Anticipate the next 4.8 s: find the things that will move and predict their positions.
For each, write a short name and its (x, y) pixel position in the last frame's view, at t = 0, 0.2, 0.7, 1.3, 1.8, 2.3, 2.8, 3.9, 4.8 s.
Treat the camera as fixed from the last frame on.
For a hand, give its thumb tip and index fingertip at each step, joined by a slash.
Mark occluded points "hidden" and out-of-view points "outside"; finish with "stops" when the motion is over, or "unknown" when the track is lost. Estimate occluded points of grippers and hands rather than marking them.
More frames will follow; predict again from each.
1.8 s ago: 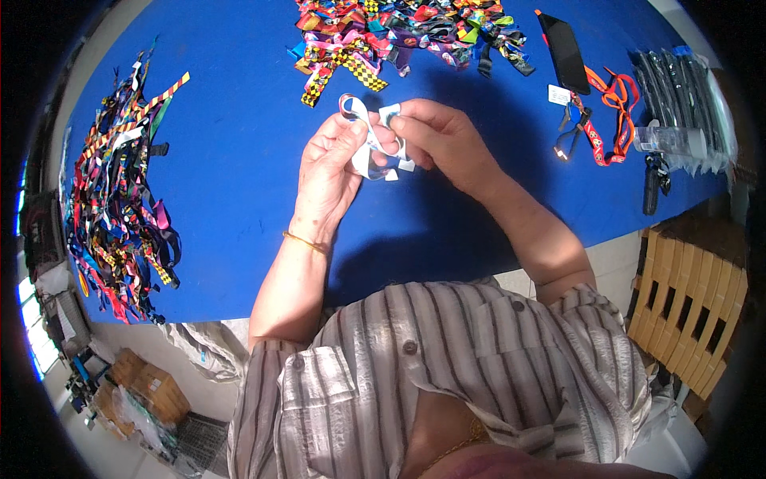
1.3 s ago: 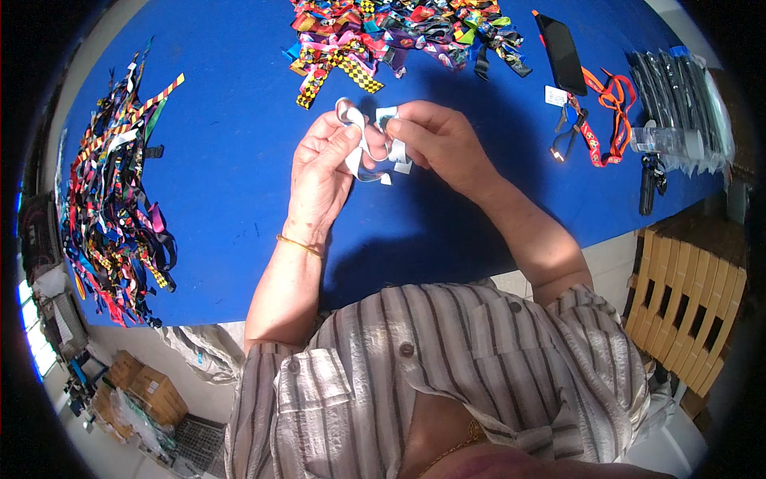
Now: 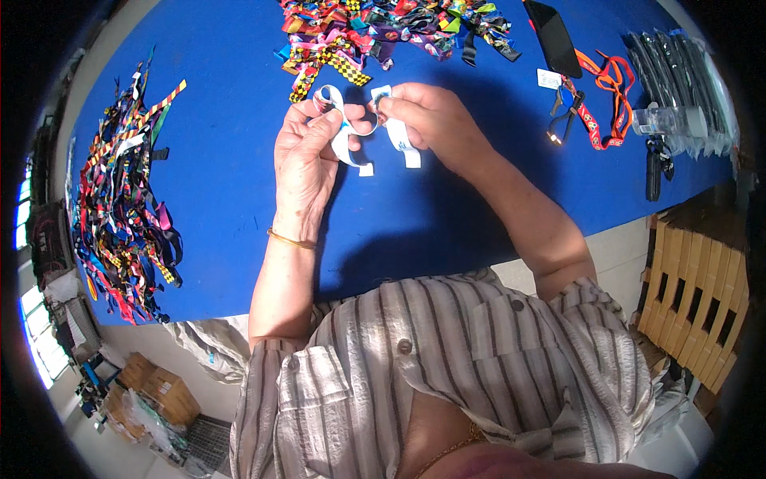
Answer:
white and blue printed ribbon: (359, 128) (360, 126) (360, 132) (364, 135) (371, 142) (383, 141) (367, 136) (375, 142) (380, 146)
left hand: (331, 111)/(327, 101) (331, 107)/(325, 100) (335, 111)/(321, 109) (337, 118)/(353, 100) (386, 141)/(382, 127) (378, 138)/(369, 136) (361, 119)/(358, 124) (370, 131)/(369, 124) (380, 145)/(375, 140)
right hand: (384, 103)/(377, 115) (386, 104)/(379, 116) (377, 114)/(370, 113) (384, 122)/(385, 90) (386, 136)/(373, 108) (379, 121)/(378, 126) (381, 115)/(373, 107) (383, 145)/(359, 108) (388, 131)/(380, 131)

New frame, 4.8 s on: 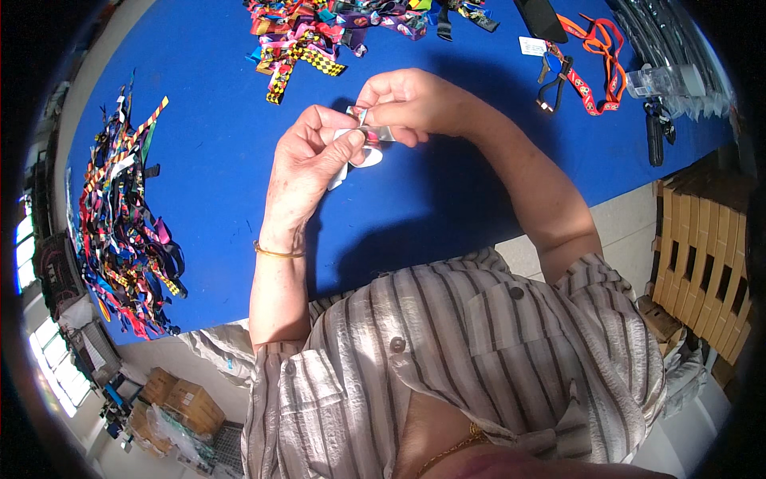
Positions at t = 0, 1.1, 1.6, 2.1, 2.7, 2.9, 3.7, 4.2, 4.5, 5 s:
white and blue printed ribbon: (360, 134) (345, 125) (359, 132) (361, 133) (350, 129) (343, 134) (338, 132) (342, 129) (336, 124) (349, 133)
left hand: (358, 134)/(354, 129) (345, 112)/(346, 113) (358, 134)/(354, 129) (353, 125)/(349, 131) (346, 119)/(346, 131) (329, 120)/(330, 128) (337, 140)/(322, 145) (347, 143)/(328, 150) (331, 131)/(317, 142) (342, 139)/(337, 147)
right hand: (367, 119)/(361, 120) (351, 124)/(346, 108) (367, 139)/(361, 120) (353, 115)/(355, 122) (349, 106)/(346, 105) (351, 134)/(344, 119) (360, 145)/(346, 125) (361, 140)/(350, 121) (350, 141)/(347, 124) (353, 119)/(356, 134)

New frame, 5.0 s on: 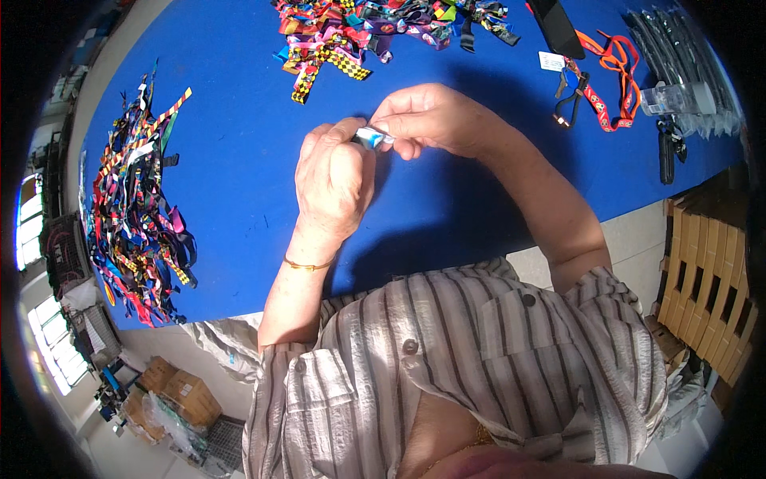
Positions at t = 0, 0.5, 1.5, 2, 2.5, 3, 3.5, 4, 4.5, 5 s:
white and blue printed ribbon: (372, 137) (372, 114) (353, 112) (345, 121) (381, 146) (388, 153) (364, 139) (362, 136) (363, 136) (388, 149)
left hand: (365, 142)/(361, 149) (363, 142)/(358, 135) (340, 127)/(333, 109) (316, 122)/(315, 118) (366, 136)/(361, 136) (375, 139)/(371, 141) (342, 122)/(340, 134) (346, 125)/(345, 131) (348, 129)/(341, 131) (384, 142)/(376, 139)
right hand: (377, 123)/(379, 138) (387, 87)/(388, 89) (383, 95)/(383, 92) (376, 103)/(379, 103) (373, 122)/(371, 120) (374, 123)/(371, 122) (390, 136)/(376, 120) (378, 119)/(375, 118) (391, 101)/(391, 96) (386, 128)/(390, 123)

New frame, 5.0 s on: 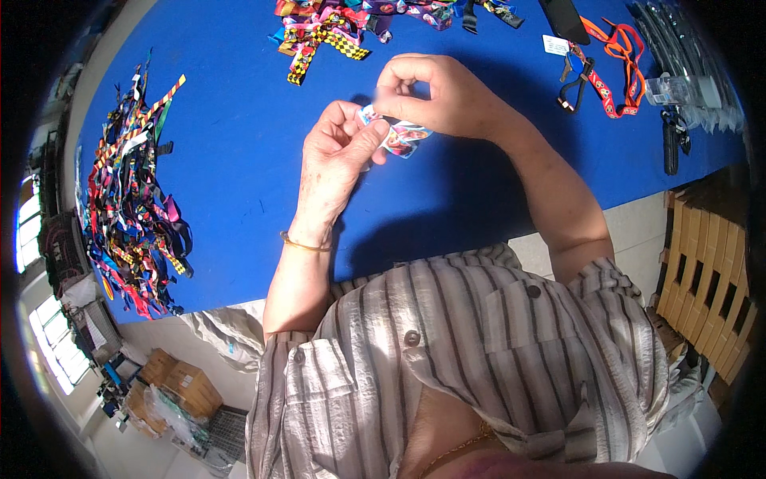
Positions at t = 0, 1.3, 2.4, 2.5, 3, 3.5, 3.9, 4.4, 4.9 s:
white and blue printed ribbon: (389, 129) (363, 107) (398, 130) (391, 127) (371, 116) (368, 111) (365, 108) (391, 126) (369, 111)
left hand: (384, 122)/(376, 119) (337, 101)/(341, 105) (389, 123)/(392, 125) (379, 121)/(385, 121) (359, 107)/(360, 110) (352, 107)/(355, 113) (356, 107)/(351, 118) (396, 127)/(387, 127) (368, 112)/(353, 124)
right hand: (387, 108)/(391, 103) (376, 102)/(368, 94) (375, 101)/(373, 102) (377, 92)/(370, 91) (389, 99)/(380, 96) (388, 88)/(379, 81) (377, 107)/(366, 88) (374, 106)/(376, 105) (384, 104)/(381, 98)

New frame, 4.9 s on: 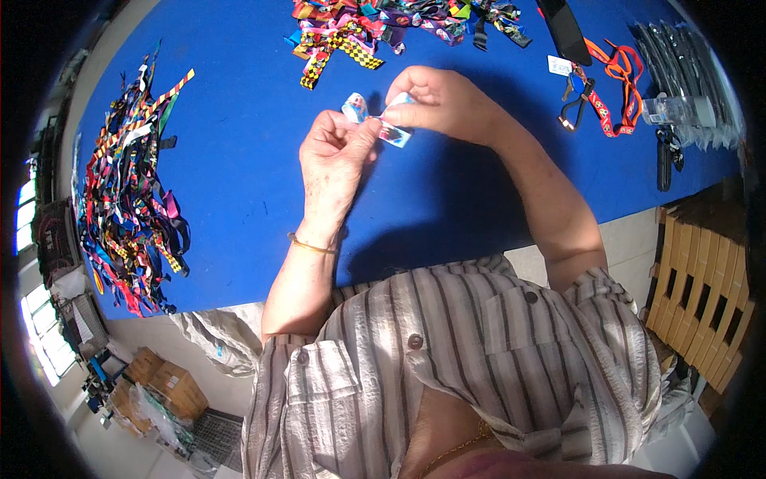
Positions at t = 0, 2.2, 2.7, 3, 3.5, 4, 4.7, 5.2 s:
white and blue printed ribbon: (377, 120) (383, 113) (380, 112) (370, 111) (370, 111) (366, 110) (367, 114) (382, 103)
left hand: (375, 121)/(360, 132) (380, 114)/(388, 116) (375, 109)/(383, 112) (361, 110)/(371, 112) (354, 112)/(371, 117) (353, 111)/(368, 118) (335, 107)/(357, 106) (359, 102)/(362, 110)

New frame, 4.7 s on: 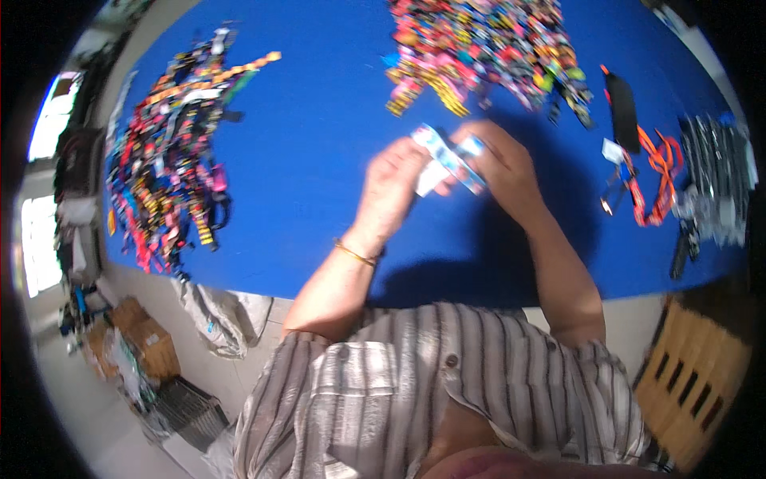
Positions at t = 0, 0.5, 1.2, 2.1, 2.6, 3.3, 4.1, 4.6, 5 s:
left hand: (422, 144)/(440, 149) (446, 147)/(444, 155) (434, 140)/(441, 143) (432, 143)/(457, 149) (421, 133)/(456, 145) (418, 139)/(455, 146) (425, 147)/(454, 152) (454, 154)/(456, 153) (450, 163)/(449, 158)
right hand: (474, 151)/(460, 142) (476, 141)/(469, 138) (480, 141)/(476, 133) (480, 146)/(464, 155) (487, 139)/(470, 151) (471, 139)/(464, 144) (485, 143)/(477, 146) (480, 136)/(473, 145) (465, 166)/(469, 164)

